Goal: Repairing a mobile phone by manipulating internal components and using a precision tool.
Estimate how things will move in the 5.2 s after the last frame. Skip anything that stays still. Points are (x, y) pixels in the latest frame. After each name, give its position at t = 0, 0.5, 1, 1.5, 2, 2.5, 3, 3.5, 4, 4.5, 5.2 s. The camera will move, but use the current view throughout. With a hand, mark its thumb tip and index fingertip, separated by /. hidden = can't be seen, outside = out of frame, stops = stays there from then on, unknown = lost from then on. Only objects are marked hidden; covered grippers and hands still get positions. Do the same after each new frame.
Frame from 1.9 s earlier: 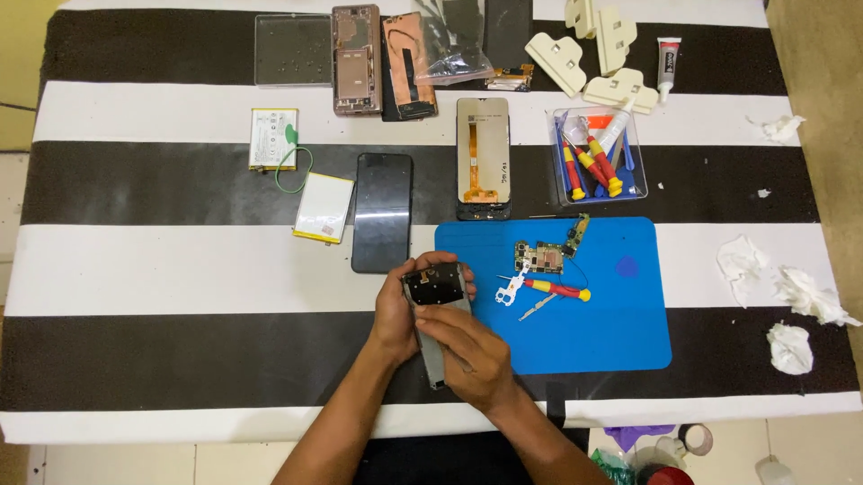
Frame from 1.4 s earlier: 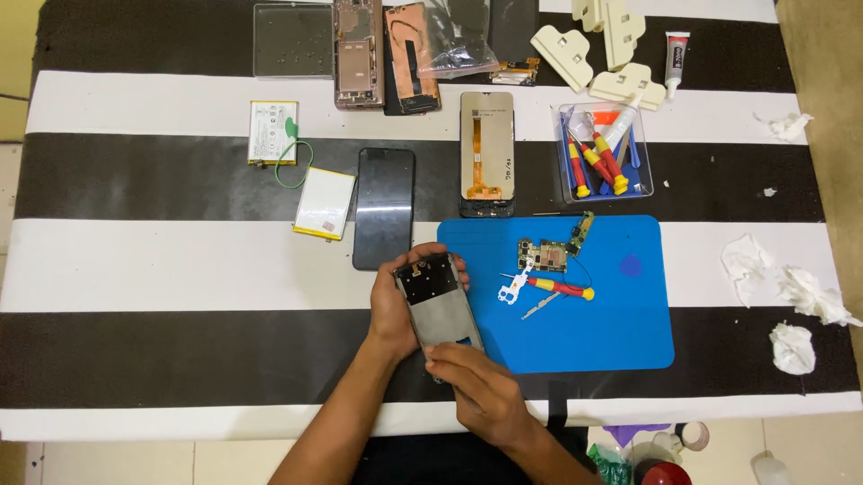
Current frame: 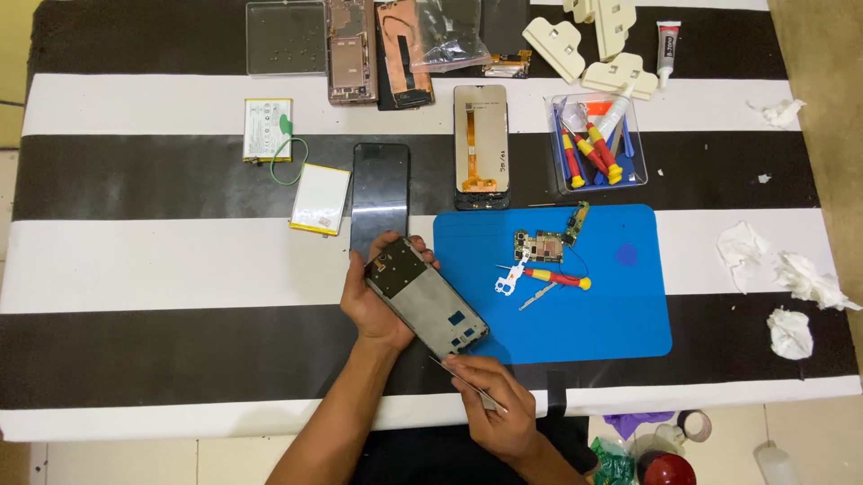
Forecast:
gray metal phone midframe: (426, 302) (418, 295) (411, 290) (419, 290) (464, 313) (475, 311) (480, 315) (479, 317) (478, 321) stops
silver tweezers: (471, 387) (454, 383) (455, 382) (448, 389) (564, 358) (553, 356) (545, 353) (549, 355) (550, 352) (565, 353) (613, 338)
left hand: (355, 252)/(396, 240) (335, 270)/(376, 245) (328, 278)/(364, 247) (340, 274)/(371, 246) (454, 272)/(447, 243) (463, 273)/(456, 248) (456, 272)/(460, 257) (457, 275)/(462, 258) (443, 266)/(454, 248) (444, 263)/(448, 249) (437, 264)/(444, 247)
right hand: (456, 379)/(454, 369) (443, 378)/(454, 386) (444, 377)/(457, 385) (434, 388)/(444, 390) (548, 351)/(554, 348) (536, 350)/(541, 346) (528, 348)/(535, 341) (530, 347)/(536, 342) (527, 347)/(533, 330) (548, 351)/(555, 339) (589, 335)/(598, 328)

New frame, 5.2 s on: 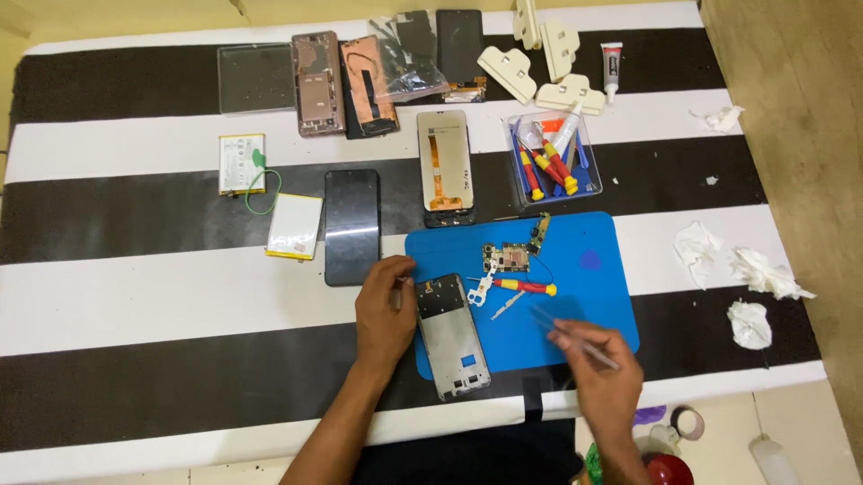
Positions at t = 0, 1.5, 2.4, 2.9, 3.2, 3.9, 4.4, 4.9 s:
gray metal phone midframe: (452, 338) (410, 355) (424, 367) (444, 354) (456, 358) stops
silver tweezers: (577, 339) (559, 333) stops
left hand: (408, 280)/(414, 264) (428, 284)/(436, 283) (443, 298)/(445, 294) (410, 298)/(440, 287) (425, 315)/(429, 294) (430, 317)/(437, 302) (432, 318)/(438, 303) (496, 262)/(484, 242)
right hand: (557, 339)/(566, 331) (525, 359)/(516, 348) (437, 372)/(435, 380) (469, 365)/(469, 370) (477, 359)/(485, 369) (514, 277)/(512, 240) (515, 275)/(510, 248) (562, 250)/(550, 221)

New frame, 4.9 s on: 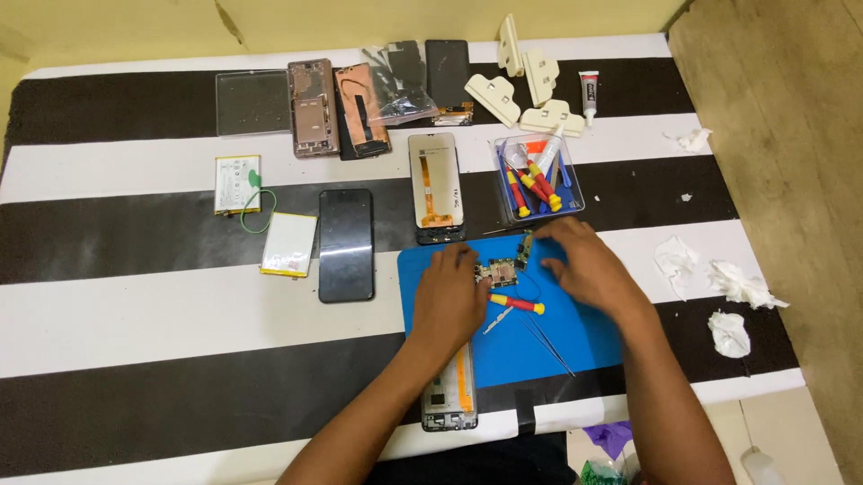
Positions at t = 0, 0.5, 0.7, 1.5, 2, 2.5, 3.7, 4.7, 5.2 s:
phone main circuit board: (496, 272) (503, 273) (501, 273) (483, 269) (429, 340) (434, 337) (446, 330) stops
small narrow circuit board: (525, 249) (528, 259) (539, 257) (552, 277) (460, 393) (448, 403) (524, 373) (517, 358) (517, 358)
left hand: (487, 278)/(474, 259) (493, 282)/(476, 259) (488, 282)/(476, 265) (477, 278)/(464, 265) (420, 331)/(412, 326) (426, 331)/(416, 328) (440, 323)/(432, 319) (449, 375)/(450, 328) (499, 394)/(478, 320)
right hand: (549, 265)/(537, 237) (536, 258)/(523, 252) (542, 261)/(533, 255) (560, 292)/(551, 282) (465, 410)/(460, 394) (455, 413)/(452, 402) (533, 383)/(531, 366) (552, 379)/(543, 368) (487, 330)/(488, 300)

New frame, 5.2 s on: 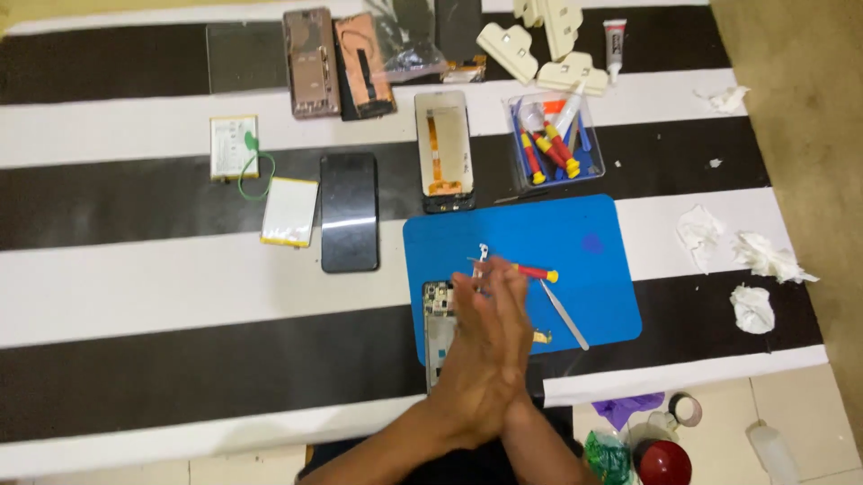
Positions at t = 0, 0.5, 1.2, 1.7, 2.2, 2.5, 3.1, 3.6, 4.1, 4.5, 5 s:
gray metal phone midframe: (440, 337) (440, 337) (440, 337) (440, 337) (440, 337) (448, 337) (442, 342) (433, 343) (442, 345) (434, 325) (439, 313)
phone main circuit board: (442, 300) (442, 300) (442, 300) (442, 300) (442, 300) (447, 297) (444, 297) (440, 301) (443, 304) (442, 285) (437, 279)
left hand: (512, 367)/(489, 290) (401, 240)/(377, 202) (443, 379)/(423, 272) (342, 278)/(326, 237) (436, 316)/(430, 272) (439, 317)/(430, 281) (438, 315)/(429, 281) (439, 317)/(429, 287) (439, 323)/(430, 290) (442, 307)/(432, 259) (430, 304)/(423, 258)
right hand: (498, 301)/(499, 269) (536, 296)/(457, 252) (413, 317)/(380, 274) (387, 409)/(370, 404) (454, 328)/(453, 300) (477, 325)/(467, 283) (465, 314)/(453, 282) (465, 314)/(451, 283) (468, 318)/(455, 283) (464, 305)/(450, 267) (455, 299)/(440, 268)

